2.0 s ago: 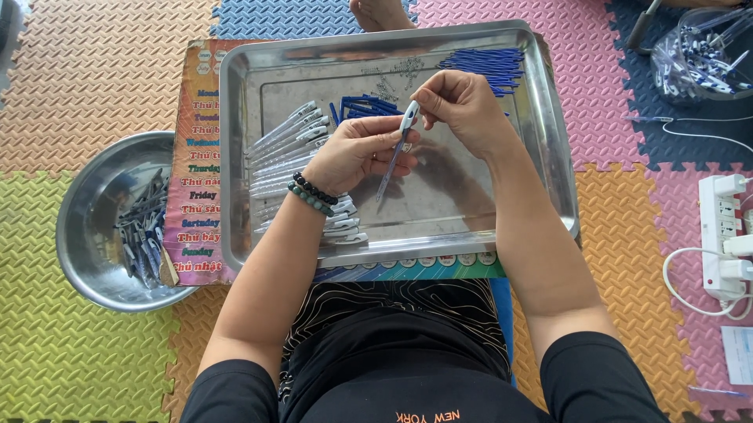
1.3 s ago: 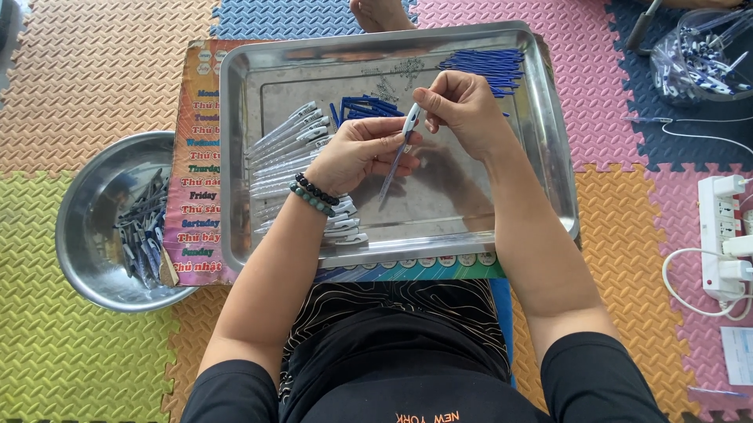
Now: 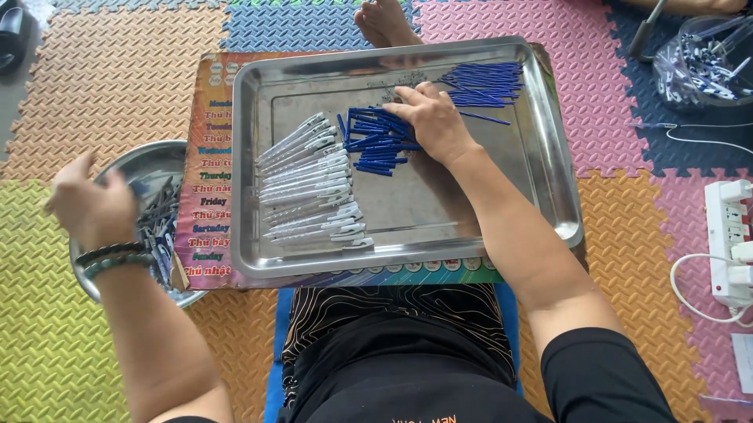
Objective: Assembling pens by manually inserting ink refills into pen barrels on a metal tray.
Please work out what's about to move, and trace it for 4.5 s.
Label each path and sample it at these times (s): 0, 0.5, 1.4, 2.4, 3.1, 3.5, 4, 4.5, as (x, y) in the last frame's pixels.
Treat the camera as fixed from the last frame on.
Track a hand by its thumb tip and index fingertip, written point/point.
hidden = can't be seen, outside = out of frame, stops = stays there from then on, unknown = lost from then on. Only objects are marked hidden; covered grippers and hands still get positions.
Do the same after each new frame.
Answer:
clear pen barrel with white clip: (291, 136) (303, 125) (400, 145) (391, 144) (392, 144) (397, 145) (394, 141) (364, 111)
thin blue ink refill: (482, 118) (482, 118) hidden (466, 116) (466, 58) (447, 66) (399, 130) hidden
left hand: (109, 171)/(90, 155) (290, 139)/(299, 130) (407, 137)/(409, 123) (402, 136)/(400, 109) (402, 135)/(410, 113) (405, 138)/(415, 115) (400, 131)/(411, 108) (367, 104)/(368, 75)
right hand: (409, 113)/(384, 103) (406, 118)/(401, 111) (423, 78)/(430, 76) (473, 118)/(474, 113) (456, 63)/(451, 60) (437, 74)/(437, 63) (424, 81)/(413, 90) (389, 146)/(389, 141)

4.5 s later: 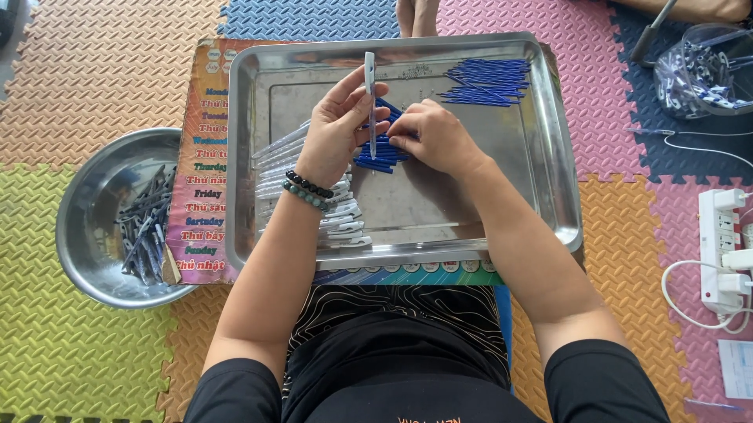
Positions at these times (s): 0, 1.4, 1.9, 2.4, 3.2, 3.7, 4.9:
clear pen barrel with white clip: (372, 106) (396, 144) (400, 143) (401, 142) (408, 135) (407, 141) (390, 130)
short blue pen plunger: (389, 136) (433, 92) (433, 89) (433, 86) (424, 91) (420, 90) (403, 76)
left hand: (370, 98)/(371, 68) (403, 133)/(417, 119) (406, 134)/(419, 116) (407, 135)/(418, 112) (411, 133)/(422, 108) (407, 134)/(422, 110) (390, 122)/(402, 99)
right hand: (390, 142)/(390, 137) (436, 81)/(440, 69) (439, 79)/(435, 69) (438, 75)/(433, 68) (418, 84)/(425, 73) (422, 84)/(414, 86) (458, 56)/(451, 55)

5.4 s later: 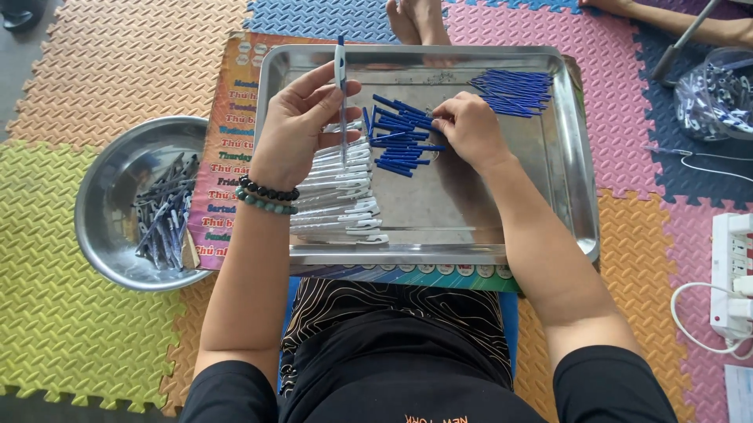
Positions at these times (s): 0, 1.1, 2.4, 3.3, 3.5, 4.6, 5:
clear pen barrel with white clip: (318, 132) (318, 132) (421, 140) (427, 144) (429, 149) (418, 139) (419, 150)
thin blue ink refill: hidden hidden hidden hidden hidden (486, 111) (479, 84)
left hand: (340, 93)/(344, 67) (220, 113)/(209, 98) (426, 136)/(422, 117) (431, 143)/(435, 124) (433, 150)/(441, 130) (422, 135)/(427, 114) (426, 144)/(432, 120)
right hand: (435, 122)/(433, 116) (442, 131)/(437, 116) (443, 131)/(439, 118) (452, 91)/(459, 90) (448, 97)/(458, 89) (482, 111)/(486, 107) (475, 77)/(476, 81)

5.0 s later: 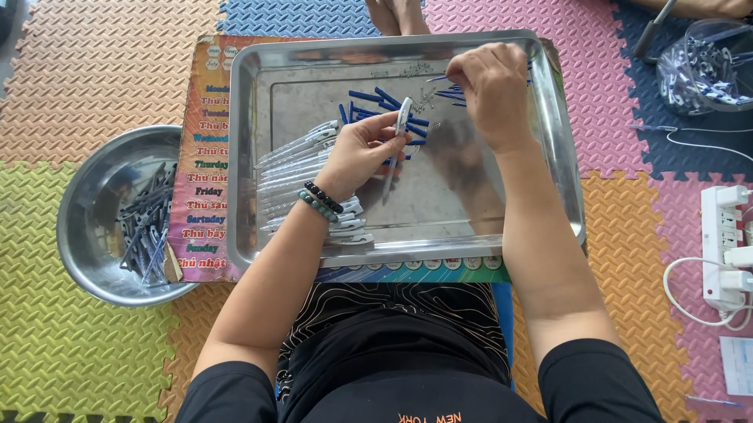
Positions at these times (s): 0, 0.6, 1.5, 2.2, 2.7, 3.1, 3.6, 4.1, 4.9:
clear pen barrel with white clip: (395, 148) (397, 149) (404, 152) (383, 129) (388, 140) (390, 145) (402, 151) (404, 149) (409, 140)
short blue pen plunger: hidden hidden hidden (414, 127) (419, 88) (425, 97) (429, 97) (429, 98) (422, 99)
left hand: (404, 141)/(409, 116) (410, 145)/(416, 125) (417, 151)/(425, 128) (391, 124)/(386, 92) (400, 136)/(402, 111) (403, 142)/(410, 121) (412, 152)/(419, 129) (412, 151)/(421, 122) (417, 146)/(421, 123)
right hand: (451, 69)/(452, 73) (436, 79)/(431, 85) (441, 61)/(468, 33) (421, 121)/(418, 119) (435, 83)/(430, 80) (438, 87)/(431, 86) (428, 88)/(433, 78) (428, 86)/(434, 78) (426, 89)/(416, 83)

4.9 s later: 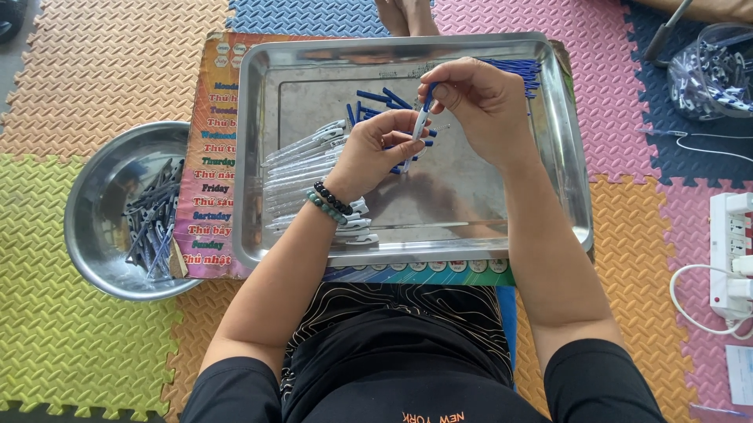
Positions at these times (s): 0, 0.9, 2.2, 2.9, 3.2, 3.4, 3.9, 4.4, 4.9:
clear pen barrel with white clip: (415, 139) (407, 136) (405, 137) (116, 134) hidden hidden hidden hidden hidden
clear pen barrel with white clip: (306, 140) (306, 140) (306, 140) (306, 140) (306, 140) (306, 140) (315, 135) (315, 131) (400, 140)
thin blue ink refill: hidden hidden hidden (483, 106) (482, 108) (481, 109) (469, 103) (469, 93) (465, 68)
short blue pen plunger: (429, 98) (435, 92) (433, 98) (120, 106) hidden hidden hidden hidden hidden
left hand: (423, 145)/(427, 122) (416, 136)/(424, 110) (414, 137)/(420, 118) (116, 147)/(113, 125) (134, 137)/(109, 116) (254, 114)/(262, 104) (311, 142)/(314, 132) (310, 135)/(310, 129) (406, 137)/(412, 126)
right hand: (433, 88)/(424, 81) (432, 81)/(441, 76) (432, 97)/(429, 96) (485, 99)/(486, 98) (479, 108)/(485, 105) (479, 109)/(484, 108) (465, 110)/(469, 97) (467, 97)/(456, 91) (457, 79)/(456, 76)

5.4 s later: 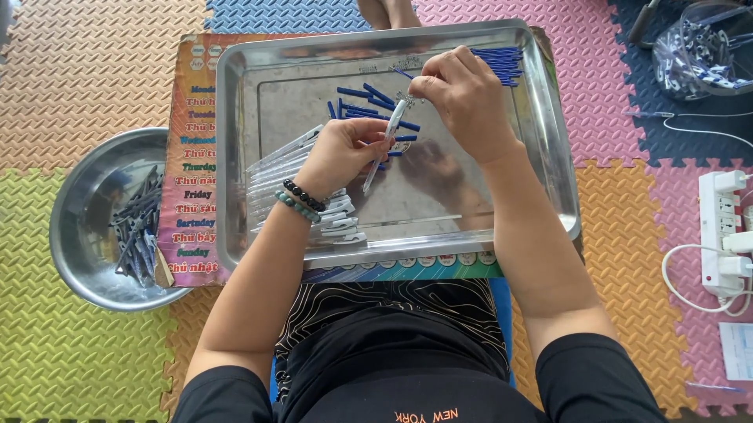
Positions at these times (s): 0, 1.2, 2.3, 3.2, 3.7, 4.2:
clear pen barrel with white clip: (384, 147) (385, 138) (369, 122) (383, 143) (386, 148) (388, 142)
short blue pen plunger: (406, 126) (406, 126) (405, 124) (422, 89) (422, 97) (417, 93)
left hand: (392, 143)/(400, 135) (388, 141)/(397, 122) (372, 124)/(374, 101) (390, 143)/(397, 126) (393, 149)/(403, 133) (395, 142)/(404, 126)
right hand: (412, 84)/(413, 85) (442, 52)/(426, 61) (411, 123)/(414, 120) (433, 69)/(442, 74) (422, 82)/(422, 77) (418, 88)/(412, 81)

